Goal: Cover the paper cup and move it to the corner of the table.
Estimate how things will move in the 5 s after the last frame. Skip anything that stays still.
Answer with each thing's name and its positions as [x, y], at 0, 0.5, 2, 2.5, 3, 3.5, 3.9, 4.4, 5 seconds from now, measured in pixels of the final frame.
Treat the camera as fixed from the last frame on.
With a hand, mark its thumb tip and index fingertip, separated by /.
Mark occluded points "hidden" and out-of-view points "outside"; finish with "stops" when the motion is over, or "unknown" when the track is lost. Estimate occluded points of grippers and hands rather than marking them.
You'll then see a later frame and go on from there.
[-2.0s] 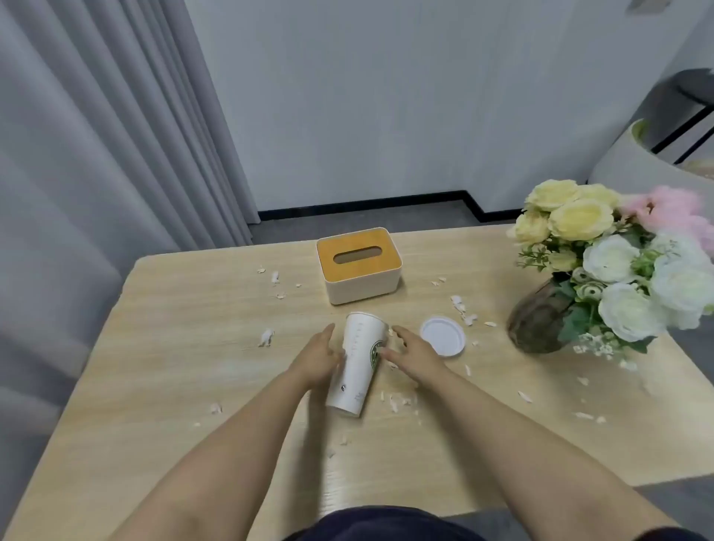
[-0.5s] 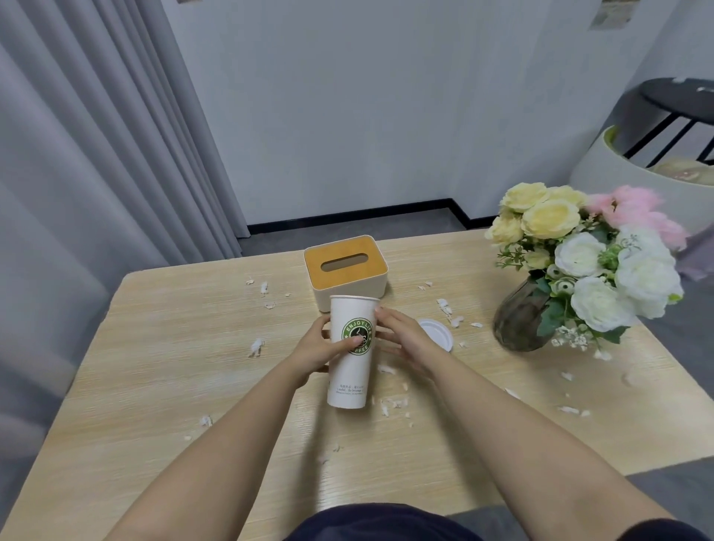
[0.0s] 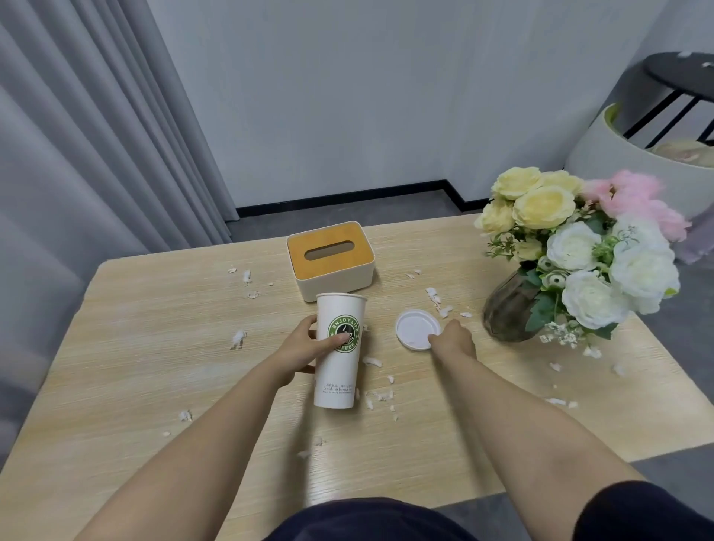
white paper cup with green logo: [338, 350] [328, 353] [309, 343] [309, 339] [314, 335] [303, 334] [299, 340] stops
white plastic cup lid: [417, 329] [418, 329] [309, 295] [310, 290] [314, 291] [300, 298] [292, 303] stops
left hand: [349, 336]/[329, 316] [339, 338]/[319, 318] [317, 351]/[294, 305] [318, 345]/[297, 300] [321, 335]/[305, 294] [291, 295]/[299, 293] [283, 302]/[291, 299] [286, 311]/[287, 298] [285, 314]/[281, 295]
right hand: [435, 336]/[449, 330] [434, 345]/[443, 340] [319, 293]/[320, 273] [307, 312]/[319, 271] [318, 304]/[327, 273] [299, 320]/[310, 278] [296, 311]/[304, 281] [311, 298]/[305, 283] [312, 296]/[306, 290]

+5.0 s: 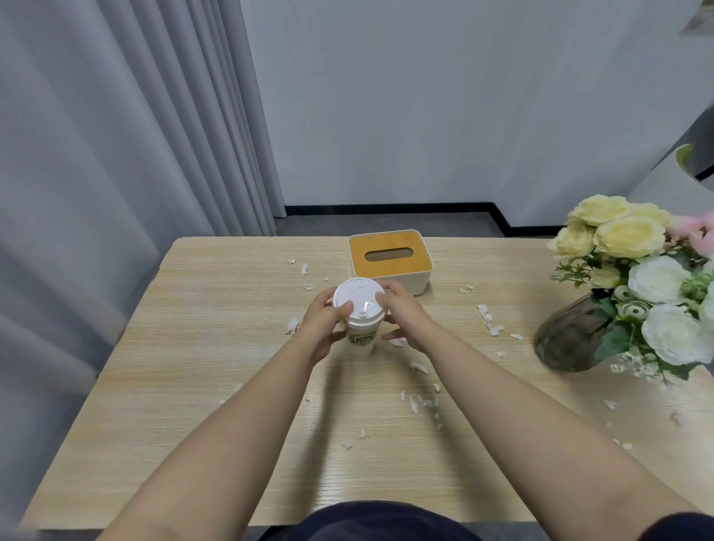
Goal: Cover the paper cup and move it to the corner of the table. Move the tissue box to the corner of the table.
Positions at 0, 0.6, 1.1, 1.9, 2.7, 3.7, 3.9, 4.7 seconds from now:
white paper cup with green logo: [361, 334] [362, 336] [360, 334] [360, 331] [198, 241] [171, 234] stops
white plastic cup lid: [360, 299] [360, 302] [359, 298] [357, 297] [188, 202] [156, 199] stops
left hand: [352, 306]/[347, 289] [347, 285]/[346, 293] [346, 284]/[344, 269] [349, 299]/[331, 278] [185, 207]/[178, 204] [148, 202]/[135, 210] [160, 215]/[145, 220] [351, 265]/[330, 250]
right hand: [377, 293]/[372, 287] [369, 282]/[368, 297] [366, 285]/[369, 267] [352, 322]/[356, 282] [181, 224]/[193, 197] [152, 216]/[176, 184] [180, 221]/[203, 188] [383, 248]/[395, 229]

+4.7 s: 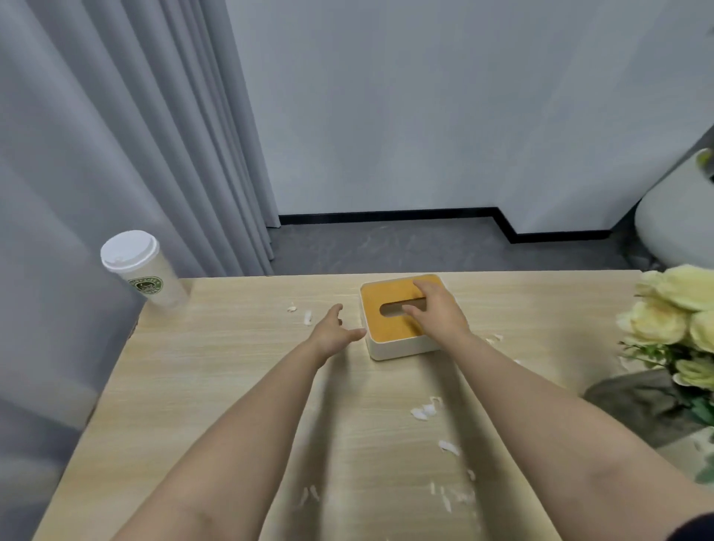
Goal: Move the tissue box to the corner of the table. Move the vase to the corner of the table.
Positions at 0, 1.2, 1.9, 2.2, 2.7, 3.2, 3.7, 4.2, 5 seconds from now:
white tissue box with orange top: [402, 316] [288, 284] [225, 281] [224, 282] [235, 286] stops
dark glass vase of flowers: [641, 405] [641, 405] [641, 405] [641, 405] [641, 405] [641, 405] [641, 405] [624, 401] [563, 355]
left hand: [367, 329]/[340, 304] [277, 311]/[253, 290] [216, 305]/[192, 288] [213, 306]/[193, 290] [245, 311]/[225, 281] [385, 381]/[382, 340] [549, 435]/[540, 383] [620, 448]/[600, 375] [554, 399]/[530, 337]
right hand: [403, 305]/[415, 278] [311, 283]/[325, 253] [247, 277]/[258, 252] [248, 277]/[261, 256] [294, 303]/[309, 281] [437, 367]/[450, 342] [595, 443]/[611, 421] [629, 414]/[668, 403] [571, 369]/[575, 348]

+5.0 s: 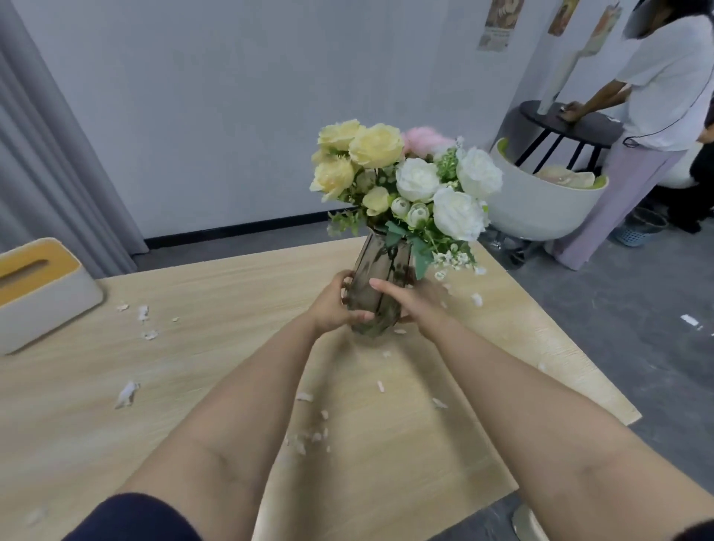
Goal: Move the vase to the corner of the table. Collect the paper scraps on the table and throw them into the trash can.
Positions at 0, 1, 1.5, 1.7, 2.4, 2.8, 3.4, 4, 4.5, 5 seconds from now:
dark glass vase of flowers: [378, 282] outside outside outside outside outside stops
left hand: [373, 319]/[353, 275] outside outside outside outside outside [40, 371]/[61, 364] [68, 356]/[90, 349] [64, 351]/[96, 342] [80, 350]/[110, 343]
right hand: [365, 280]/[383, 272] outside outside outside outside outside [105, 341]/[116, 325] [178, 335]/[179, 328] [180, 321]/[182, 316] [167, 315]/[166, 320]

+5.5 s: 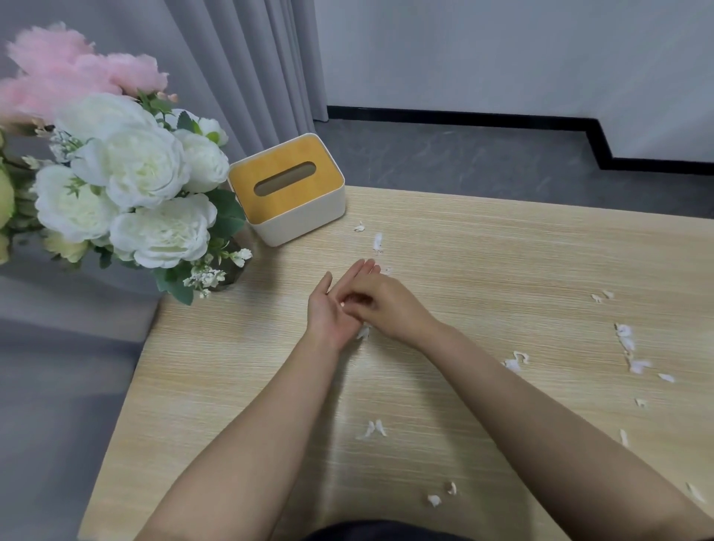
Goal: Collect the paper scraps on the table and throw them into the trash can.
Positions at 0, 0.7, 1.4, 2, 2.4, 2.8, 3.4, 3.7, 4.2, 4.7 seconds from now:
tiny white paper scrap: [343, 305] [327, 312] [323, 309] [325, 308] [326, 311] [321, 313] [321, 347] [309, 372] [283, 384] [265, 388]
small white paper scrap: [359, 228] [360, 228] [325, 272] [329, 299] [331, 303] [326, 305] [329, 337] [317, 358] hidden hidden
oblong white paper scrap: [378, 241] [378, 241] [378, 241] [378, 241] [378, 242] [376, 245] [326, 322] [305, 348] [284, 357] [266, 359]
left hand: [336, 272]/[371, 266] [320, 281]/[349, 275] [315, 280]/[339, 273] [322, 279]/[345, 270] [323, 283]/[346, 274] [318, 284]/[342, 276] [319, 317]/[338, 312] [313, 333]/[329, 328] [272, 335]/[283, 355] [271, 349]/[286, 347]
right hand: [348, 306]/[335, 299] [369, 232]/[365, 220] [329, 272]/[324, 271] [382, 274]/[382, 264] [389, 242]/[384, 243] [382, 247]/[380, 245] [334, 324]/[326, 319] [348, 331]/[337, 314] [372, 341]/[371, 321] [356, 336]/[356, 340]

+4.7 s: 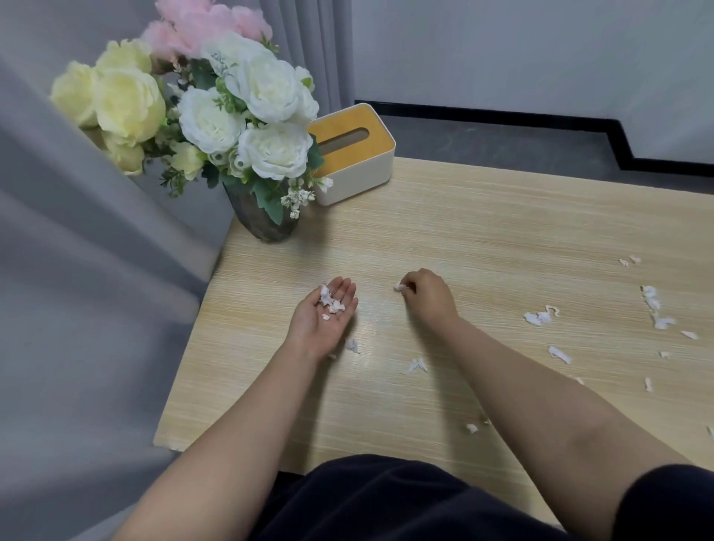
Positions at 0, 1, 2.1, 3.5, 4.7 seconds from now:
tiny white paper scrap: [326, 317] [325, 324] [270, 374] [304, 387] [327, 389]
large white paper scrap: [399, 287] [336, 312] hidden hidden hidden
crumpled white paper scrap: [353, 346] [353, 346] [352, 346] [311, 367] hidden
forked white paper scrap: [416, 366] [416, 366] [416, 366] [416, 366] [403, 352]
left hand: [331, 285]/[346, 281] [327, 294]/[350, 288] [266, 338]/[283, 334] [315, 351]/[322, 354] [338, 357]/[360, 356]
right hand: [401, 285]/[400, 290] [335, 316]/[337, 316] [352, 352]/[347, 339] [320, 363]/[314, 355] [406, 355]/[401, 349]

